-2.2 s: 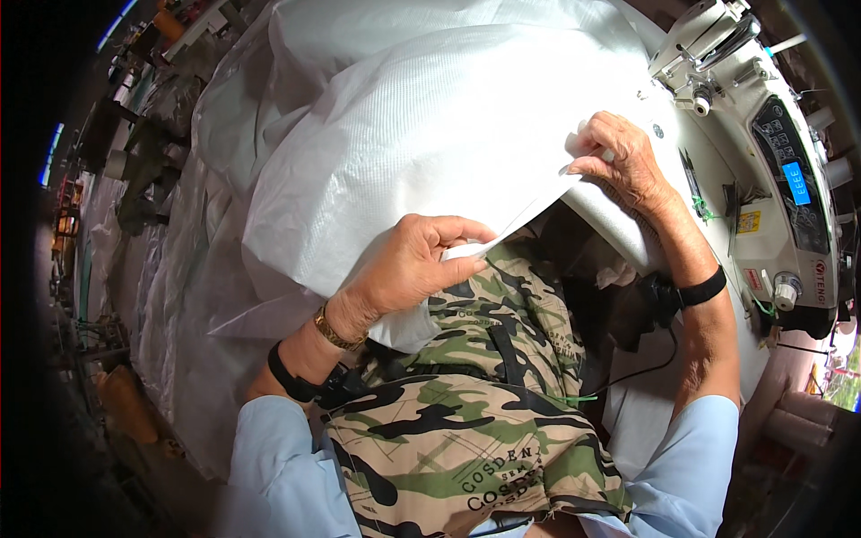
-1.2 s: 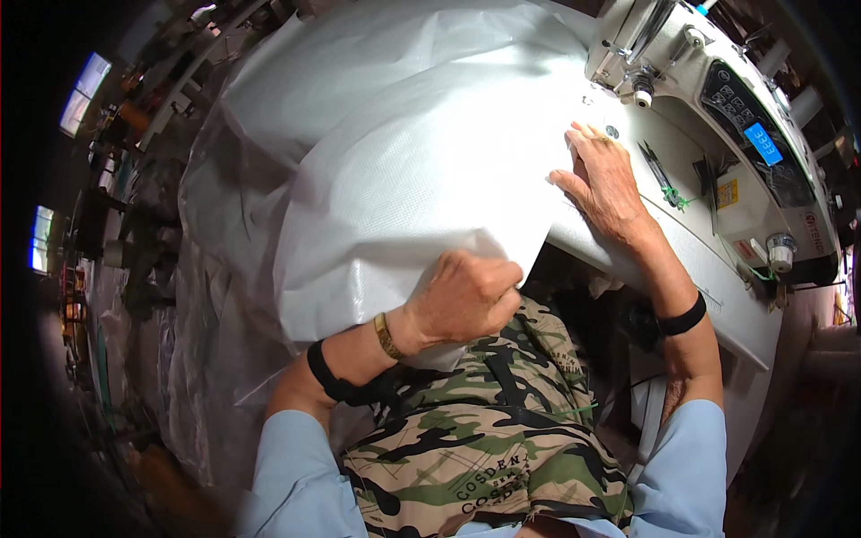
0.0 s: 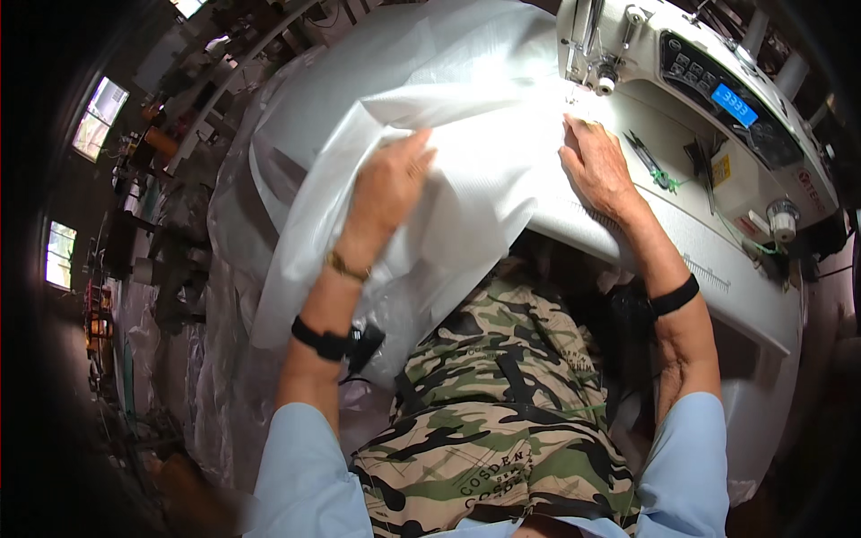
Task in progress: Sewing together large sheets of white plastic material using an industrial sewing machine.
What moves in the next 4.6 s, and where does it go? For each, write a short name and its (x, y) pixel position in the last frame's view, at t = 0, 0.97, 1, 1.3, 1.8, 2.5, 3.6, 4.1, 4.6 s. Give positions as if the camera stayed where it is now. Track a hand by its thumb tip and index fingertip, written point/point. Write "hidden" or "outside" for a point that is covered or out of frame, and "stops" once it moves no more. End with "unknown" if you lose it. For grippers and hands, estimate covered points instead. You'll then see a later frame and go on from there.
large white woven plastic sheet: (437, 182) (495, 224) (487, 223) (464, 211) (434, 243) (440, 250) (447, 215) (446, 197) (439, 201)
clear plastic film liner: hidden (408, 364) (408, 364) (408, 364) (324, 384) (292, 343) (316, 371) hidden hidden
left hand: (434, 161)/(428, 132) (408, 108)/(413, 108) (406, 106)/(409, 104) (367, 172)/(383, 150) (261, 332)/(259, 326) (314, 345)/(313, 325) (497, 314)/(490, 265) (438, 256)/(429, 240) (459, 267)/(441, 239)
right hand: (566, 149)/(570, 123) (603, 267)/(586, 285) (599, 282)/(585, 300) (574, 319)/(567, 328) (607, 302)/(565, 296) (649, 312)/(607, 293) (567, 292)/(575, 273) (525, 217)/(520, 198) (472, 210)/(475, 221)

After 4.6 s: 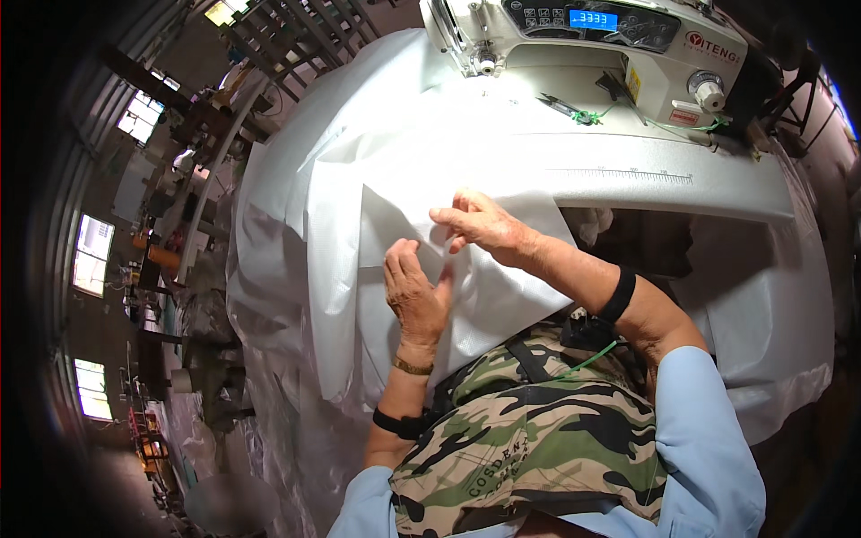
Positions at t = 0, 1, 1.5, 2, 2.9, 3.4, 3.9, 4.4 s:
large white woven plastic sheet: (404, 215) (400, 191) (392, 226) (362, 219) (349, 238) (369, 245) stops
clear plastic film liner: hidden (402, 245) (397, 385) (377, 292) (355, 323) (356, 383) (389, 353) (307, 410)
left hand: (444, 265)/(418, 246) (301, 120)/(290, 115) (431, 326)/(420, 299) (394, 307)/(391, 296) (344, 426)/(337, 416) (365, 469)/(352, 451) (409, 396)/(396, 378) (239, 517)/(222, 510)
right hand: (428, 210)/(439, 220) (412, 283)/(396, 295) (450, 276)/(429, 295) (379, 245)/(363, 267) (402, 142)/(386, 151) (409, 158)/(386, 169) (411, 197)/(383, 216) (419, 215)/(390, 234)

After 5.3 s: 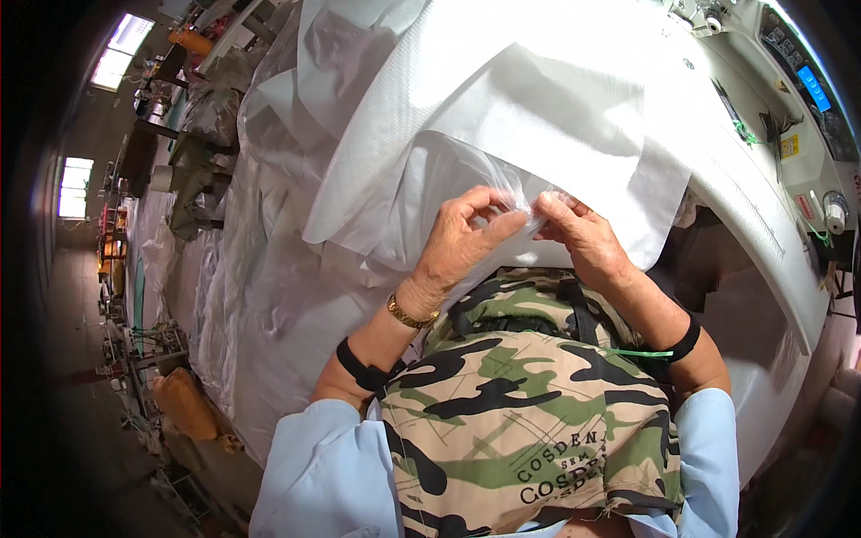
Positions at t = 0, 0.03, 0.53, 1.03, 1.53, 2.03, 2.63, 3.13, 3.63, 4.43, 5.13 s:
clear plastic film liner: (451, 208) (452, 210) (445, 225) (429, 253) (511, 231) (569, 230) (543, 263) (541, 254) (523, 259) (511, 263) (508, 246)
left hand: (516, 223)/(513, 195) (509, 216)/(507, 192) (297, 236)/(299, 235) (145, 253)/(137, 248) (588, 208)/(630, 171) (580, 198)/(571, 193) (572, 238)/(561, 243) (558, 224)/(561, 226) (559, 231)/(552, 239) (544, 221)/(538, 229) (525, 208)/(508, 215)
right hand: (546, 194)/(533, 204) (545, 196)/(532, 206) (584, 196)/(570, 222) (601, 236)/(583, 236) (628, 224)/(614, 227) (618, 232)/(607, 232) (552, 305)/(559, 306) (511, 310)/(522, 299) (557, 252)/(553, 270) (522, 254)/(521, 265) (561, 209)/(561, 202)

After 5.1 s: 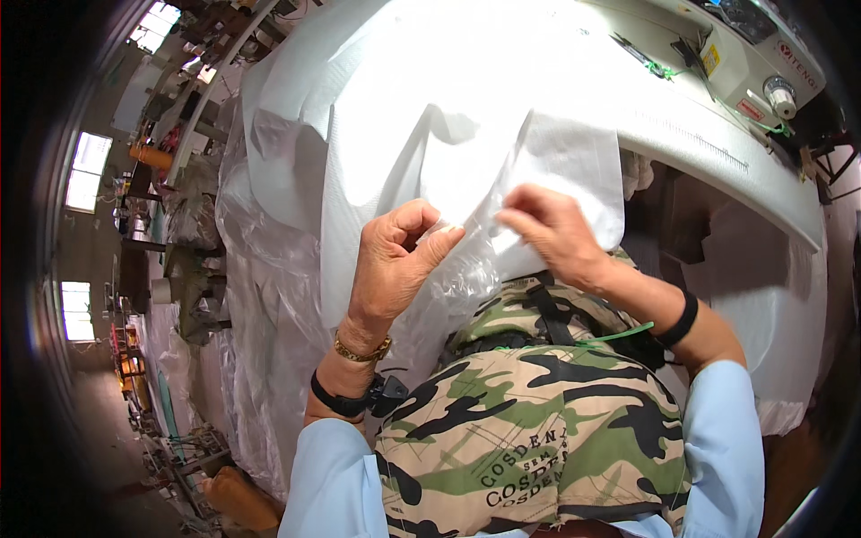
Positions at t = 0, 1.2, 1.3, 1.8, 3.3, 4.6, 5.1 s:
large white woven plastic sheet: (437, 141) (425, 138) (428, 140) (405, 58) (403, 160) (391, 120) (409, 98)
clear plastic film liner: (457, 269) (464, 315) (465, 316) (378, 282) (366, 296) (348, 271) (335, 257)
left hand: (461, 231)/(448, 242) (510, 261)/(508, 270) (508, 260)/(504, 273) (396, 174)/(388, 182) (476, 274)/(462, 223) (453, 229)/(467, 218) (434, 247)/(445, 231)
right hand: (505, 219)/(506, 212) (509, 327)/(524, 313) (506, 330)/(520, 315) (372, 196)/(369, 177) (481, 262)/(482, 252) (502, 160)/(517, 133) (524, 107)/(533, 83)

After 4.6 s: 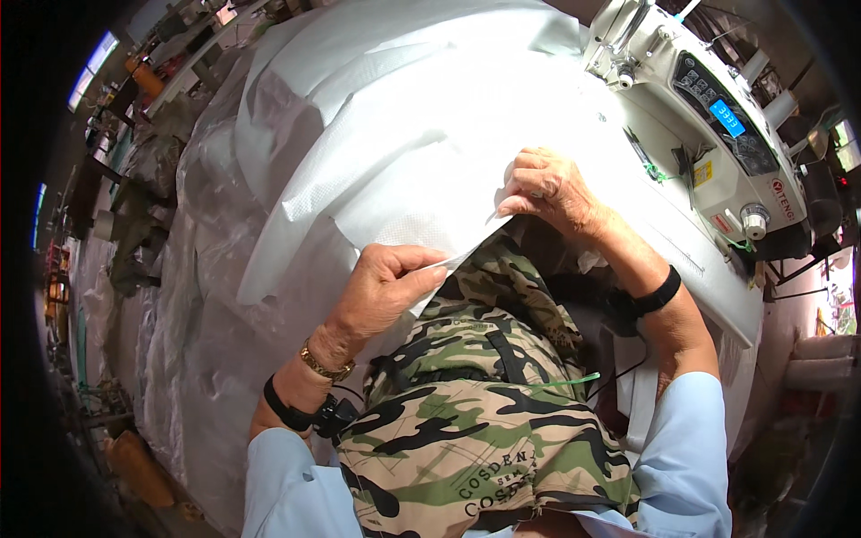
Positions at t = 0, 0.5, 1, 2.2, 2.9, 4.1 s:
large white woven plastic sheet: (417, 148) (432, 134) (452, 126) (463, 79) (456, 98) (455, 99)
clear plastic film liner: (323, 282) (313, 264) (333, 254) (304, 185) (295, 237) (303, 262)
left hand: (442, 272)/(454, 264) (414, 281)/(427, 268) (448, 322)/(470, 296) (553, 153)/(545, 153) (535, 191)/(532, 155) (551, 166)/(537, 161)
right hand: (499, 218)/(518, 196) (529, 172)/(544, 151) (539, 132)/(560, 109) (556, 143)/(562, 121) (573, 133)/(564, 123) (569, 131)/(557, 122)

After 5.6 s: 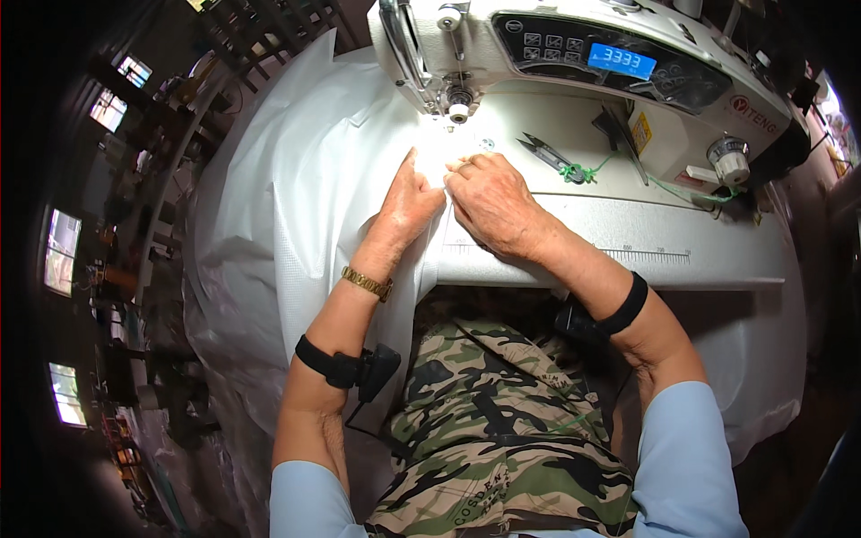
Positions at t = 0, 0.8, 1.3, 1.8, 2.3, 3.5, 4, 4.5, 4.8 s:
large white woven plastic sheet: (323, 202) (313, 235) (347, 219) (377, 195) (335, 223) (339, 245) (405, 286) (408, 294) (400, 307)
clear plastic film liner: (249, 370) (340, 343) (390, 327) (404, 339) (386, 325) (354, 337) (334, 356) (355, 342) (346, 362)
left hand: (439, 192)/(408, 150) (439, 172)/(426, 141) (237, 161)/(235, 141) (297, 169)/(291, 164) (238, 253)/(236, 255) (270, 291)/(266, 256) (262, 284)/(264, 255) (337, 372)/(346, 343) (409, 376)/(408, 368)
right hand: (458, 199)/(453, 181) (456, 190)/(453, 164) (477, 191)/(470, 158) (508, 167)/(495, 136) (504, 162)/(499, 158) (446, 361)/(422, 351) (490, 416)/(482, 409) (570, 390)/(574, 384) (576, 443)/(582, 439)

